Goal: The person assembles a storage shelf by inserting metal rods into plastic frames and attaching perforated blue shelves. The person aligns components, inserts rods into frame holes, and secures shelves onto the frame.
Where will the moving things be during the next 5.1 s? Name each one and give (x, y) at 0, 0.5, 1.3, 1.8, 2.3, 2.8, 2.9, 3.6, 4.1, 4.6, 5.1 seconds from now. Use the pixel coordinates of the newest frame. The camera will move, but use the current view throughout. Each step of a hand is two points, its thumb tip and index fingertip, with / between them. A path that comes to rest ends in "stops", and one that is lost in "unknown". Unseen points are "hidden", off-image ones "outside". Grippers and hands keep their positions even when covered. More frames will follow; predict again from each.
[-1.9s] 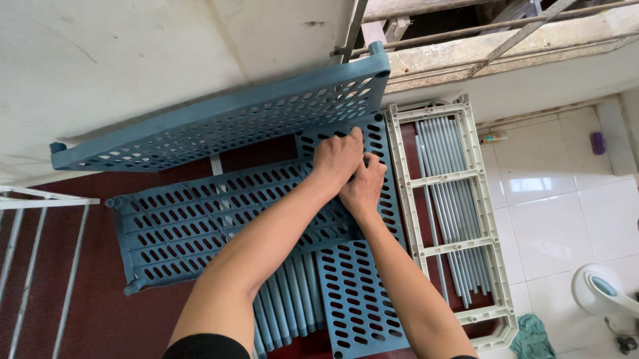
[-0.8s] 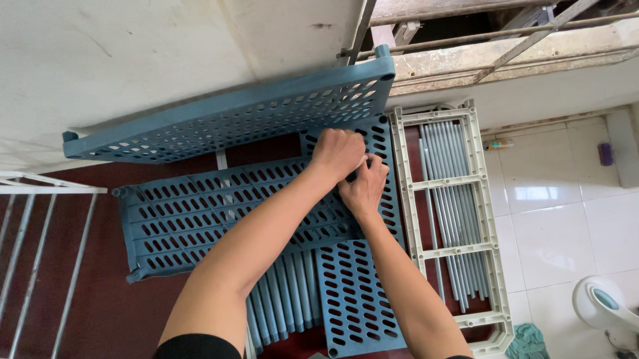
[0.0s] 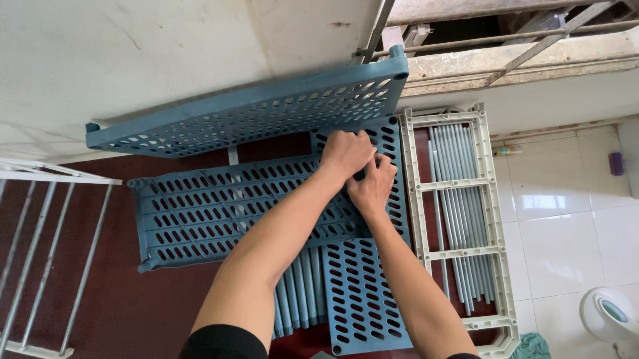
blue perforated shelf: (254, 210) (256, 207) (256, 210) (253, 209) (248, 210) (252, 209) (251, 210) (240, 227) (240, 227) (240, 227) (251, 224)
short blue connector: hidden hidden hidden hidden (361, 143) (258, 211) (246, 221) (260, 294) (261, 299) (268, 306) (268, 306)
left hand: (375, 150)/(359, 146) (365, 152)/(367, 149) (373, 153)/(375, 147) (366, 152)/(365, 147) (360, 149)/(351, 140) (253, 235)/(243, 223) (239, 248)/(232, 236) (242, 337)/(229, 328) (233, 348)/(222, 338) (233, 296)/(230, 284) (230, 272)/(233, 260)
right hand: (350, 174)/(366, 150) (347, 173)/(366, 154) (354, 173)/(365, 152) (346, 174)/(364, 154) (347, 174)/(361, 152) (336, 179)/(356, 151) (341, 179)/(362, 157) (256, 339)/(250, 315) (257, 343)/(252, 320) (285, 281)/(278, 268) (306, 260)/(299, 252)

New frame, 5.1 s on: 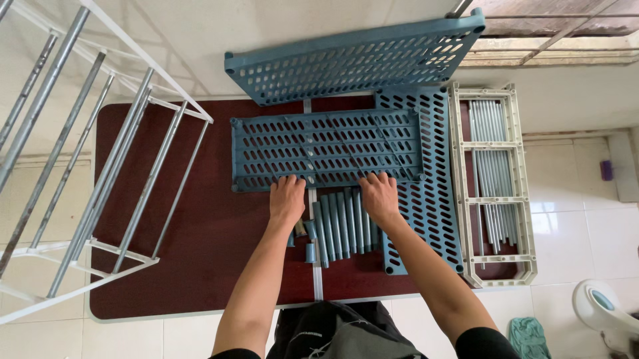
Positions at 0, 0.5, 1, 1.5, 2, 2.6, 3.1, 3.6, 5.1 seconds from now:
blue perforated shelf: (326, 150) (324, 134) (324, 85) (321, 57) (313, 61) (312, 64) (300, 59) (284, 62) (257, 82)
left hand: (297, 196)/(300, 186) (295, 159)/(298, 151) (294, 87)/(299, 74) (287, 53)/(287, 34) (275, 53)/(279, 34) (289, 60)/(300, 37) (276, 51)/(286, 34) (264, 53)/(269, 34) (387, 219)/(388, 200)
right hand: (366, 187)/(360, 181) (375, 155)/(366, 149) (380, 88)/(376, 60) (387, 49)/(374, 23) (369, 49)/(361, 25) (405, 64)/(421, 36) (400, 64)/(410, 40) (380, 68)/(394, 36) (409, 233)/(413, 208)

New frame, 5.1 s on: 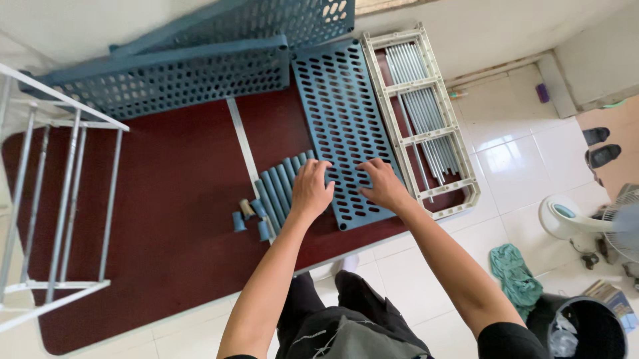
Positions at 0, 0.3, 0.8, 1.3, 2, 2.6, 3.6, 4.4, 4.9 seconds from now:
blue perforated shelf: (344, 128) (344, 128) (350, 133) (355, 135) (363, 142) (351, 149) (302, 84) (256, 59) (221, 49)
left hand: (333, 183)/(329, 165) (346, 212)/(336, 201) (344, 212)/(326, 204) (344, 196)/(342, 191) (342, 203)/(334, 200) (324, 206)/(318, 199) (223, 158)/(218, 130) (163, 100)/(165, 75) (109, 99)/(77, 82)
right hand: (361, 192)/(359, 167) (370, 238)/(366, 206) (387, 234)/(364, 216) (388, 204)/(395, 189) (400, 205)/(412, 182) (390, 206)/(402, 184) (332, 136)/(343, 117) (233, 55)/(215, 43) (206, 34)/(186, 20)

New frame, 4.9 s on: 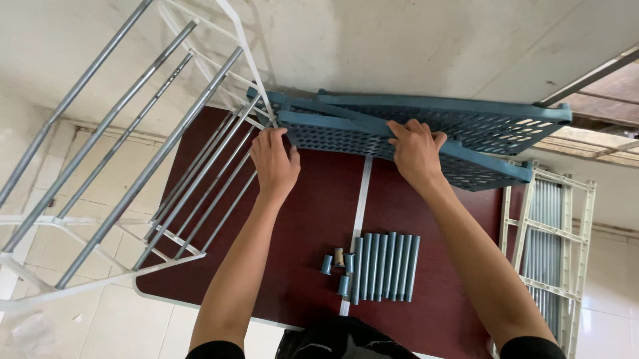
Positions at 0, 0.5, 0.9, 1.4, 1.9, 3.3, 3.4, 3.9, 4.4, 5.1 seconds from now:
blue perforated shelf: (394, 145) (379, 139) (364, 133) (354, 130) (353, 132) (350, 137) stops
bunch of blue plastic tubes: (385, 267) (385, 267) (385, 267) (385, 267) (385, 267) (383, 271) (382, 270) (380, 267) (363, 241) (322, 185)
bunch of short blue and tan connectors: (338, 260) (338, 260) (338, 260) (338, 260) (338, 260) (337, 263) (337, 263) (335, 257) (320, 230) (279, 175)
white rack with metal rods: (145, 150) (151, 175) (154, 184) (153, 191) (156, 189) (156, 167) stops
left hand: (294, 148)/(284, 130) (259, 155)/(257, 137) (254, 160)/(253, 145) (250, 158)/(248, 145) (251, 151)/(247, 145) (359, 300)/(347, 267) (361, 301)/(348, 268) (362, 287)/(353, 261) (343, 258)/(335, 232) (301, 199)/(294, 175)
right hand: (399, 140)/(391, 123) (389, 130)/(383, 116) (368, 124)/(363, 108) (353, 122)/(351, 105) (351, 128)/(350, 109) (387, 288)/(399, 262) (383, 287)/(397, 260) (371, 279)/(383, 256) (353, 250)/(363, 228) (307, 194)/(316, 171)

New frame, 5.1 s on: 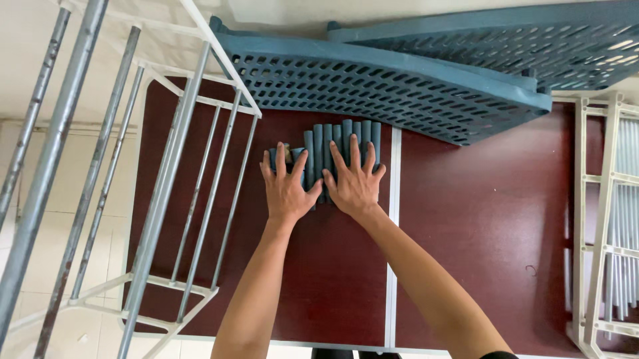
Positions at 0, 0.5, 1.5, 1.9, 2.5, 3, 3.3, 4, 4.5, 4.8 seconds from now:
bunch of short blue and tan connectors: (287, 156) (274, 138) (281, 142) stops
cream plastic ladder frame: (619, 214) (619, 214) (619, 214) (619, 214) (619, 214) (608, 226) (605, 228) (631, 237) (621, 227) (578, 246)
left hand: (320, 181)/(306, 152) (307, 163)/(294, 134) (382, 177)/(379, 159) (532, 240)/(529, 230) (636, 298)/outside (611, 266)/(626, 255) (614, 264)/(620, 264) outside outside outside
right hand: (326, 174)/(334, 143) (313, 163)/(323, 134) (412, 185)/(421, 157) (576, 256)/(595, 230) outside outside outside outside outside outside

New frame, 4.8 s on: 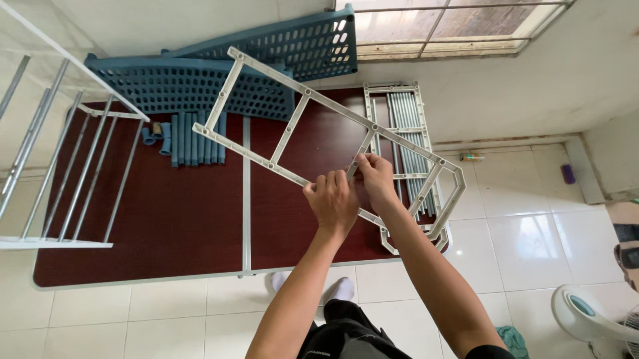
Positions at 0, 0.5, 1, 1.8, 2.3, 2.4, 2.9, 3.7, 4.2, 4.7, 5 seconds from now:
cream plastic ladder frame: (329, 150) (292, 186) (281, 198) (281, 194) stops
grey metal rod: (386, 158) (386, 158) (386, 158) (386, 158) (386, 158) (386, 158) (386, 158) (384, 165) (382, 117) (381, 109) (413, 107)
left hand: (352, 174)/(344, 184) (254, 193)/(236, 182) (243, 204)/(237, 201) (251, 198)/(242, 189) (250, 195)/(241, 186) (250, 194)/(242, 185) (253, 195)/(243, 184) (354, 211)/(348, 196) (362, 207)/(359, 202) (371, 197)/(367, 193) (365, 195)/(362, 187)
right hand: (360, 155)/(354, 160) (308, 176)/(304, 184) (296, 185)/(297, 188) (298, 198)/(301, 178) (298, 196)/(301, 176) (297, 195)/(301, 176) (336, 191)/(342, 180) (386, 203)/(391, 196) (384, 188)/(385, 179) (370, 177)/(369, 170) (368, 180)/(369, 177)

